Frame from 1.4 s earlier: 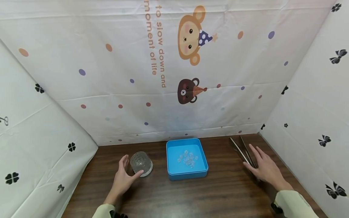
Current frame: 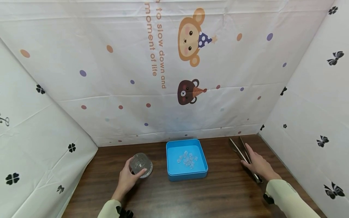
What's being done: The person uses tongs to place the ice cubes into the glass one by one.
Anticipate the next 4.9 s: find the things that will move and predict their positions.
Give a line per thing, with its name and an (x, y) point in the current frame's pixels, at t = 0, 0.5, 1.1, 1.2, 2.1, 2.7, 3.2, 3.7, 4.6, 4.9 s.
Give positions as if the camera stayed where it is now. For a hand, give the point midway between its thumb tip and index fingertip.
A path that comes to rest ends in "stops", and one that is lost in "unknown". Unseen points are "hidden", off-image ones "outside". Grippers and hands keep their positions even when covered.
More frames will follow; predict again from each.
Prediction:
clear drinking glass: (141, 165) (141, 165) (142, 168) (142, 170) (154, 187) (168, 196) (179, 200) (184, 196) (186, 193) (186, 194)
metal tongs: (244, 156) (243, 156) (245, 149) (245, 148) (244, 140) (237, 137) (228, 137) (218, 139) (202, 142) (199, 143)
right hand: (247, 154) (247, 154) (250, 150) (251, 150) (248, 143) (242, 139) (233, 140) (220, 141) (205, 145) (202, 146)

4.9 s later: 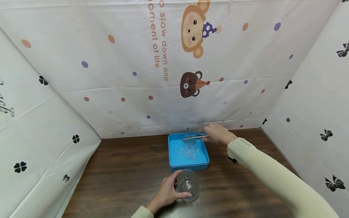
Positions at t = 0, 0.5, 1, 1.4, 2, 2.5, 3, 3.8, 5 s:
metal tongs: (201, 136) (198, 138) (199, 139) (198, 138) (199, 139) (201, 136) (201, 134) (204, 142) (206, 160)
small clear ice cube: hidden hidden hidden hidden hidden hidden hidden (188, 147) (187, 166)
right hand: (204, 139) (203, 142) (203, 142) (203, 142) (203, 141) (204, 137) (206, 137) (211, 146) (212, 164)

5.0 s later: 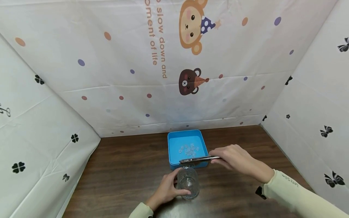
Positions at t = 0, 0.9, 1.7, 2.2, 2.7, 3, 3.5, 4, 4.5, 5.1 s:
metal tongs: (205, 159) (205, 161) (204, 160) (204, 155) (201, 144) (198, 140) (196, 134) (196, 131) (195, 131) (191, 135)
small clear ice cube: (187, 165) (186, 166) (187, 180) stops
right hand: (212, 162) (211, 164) (210, 164) (209, 156) (205, 146) (202, 142) (199, 135) (199, 132) (198, 132) (195, 137)

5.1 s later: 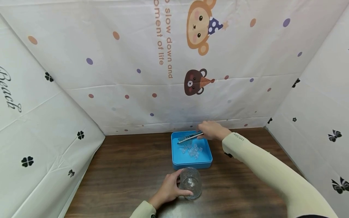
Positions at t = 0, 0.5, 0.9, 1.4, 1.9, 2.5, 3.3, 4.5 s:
metal tongs: (195, 136) (196, 138) (196, 138) (196, 138) (196, 138) (199, 135) (203, 132) (205, 139)
right hand: (199, 137) (199, 139) (200, 140) (200, 141) (200, 140) (204, 138) (207, 136) (212, 142)

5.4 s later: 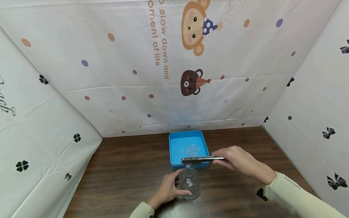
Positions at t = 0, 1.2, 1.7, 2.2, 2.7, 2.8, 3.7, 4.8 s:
metal tongs: (207, 159) (207, 161) (207, 161) (207, 159) (206, 151) (205, 148) (204, 135) (202, 135)
small clear ice cube: (188, 165) (187, 167) (185, 182) stops
right hand: (215, 164) (213, 167) (213, 164) (213, 163) (211, 153) (211, 150) (208, 138) (206, 136)

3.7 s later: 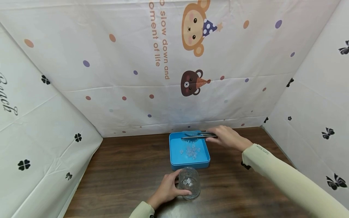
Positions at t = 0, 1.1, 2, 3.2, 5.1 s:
metal tongs: (203, 135) (201, 135) (199, 138) stops

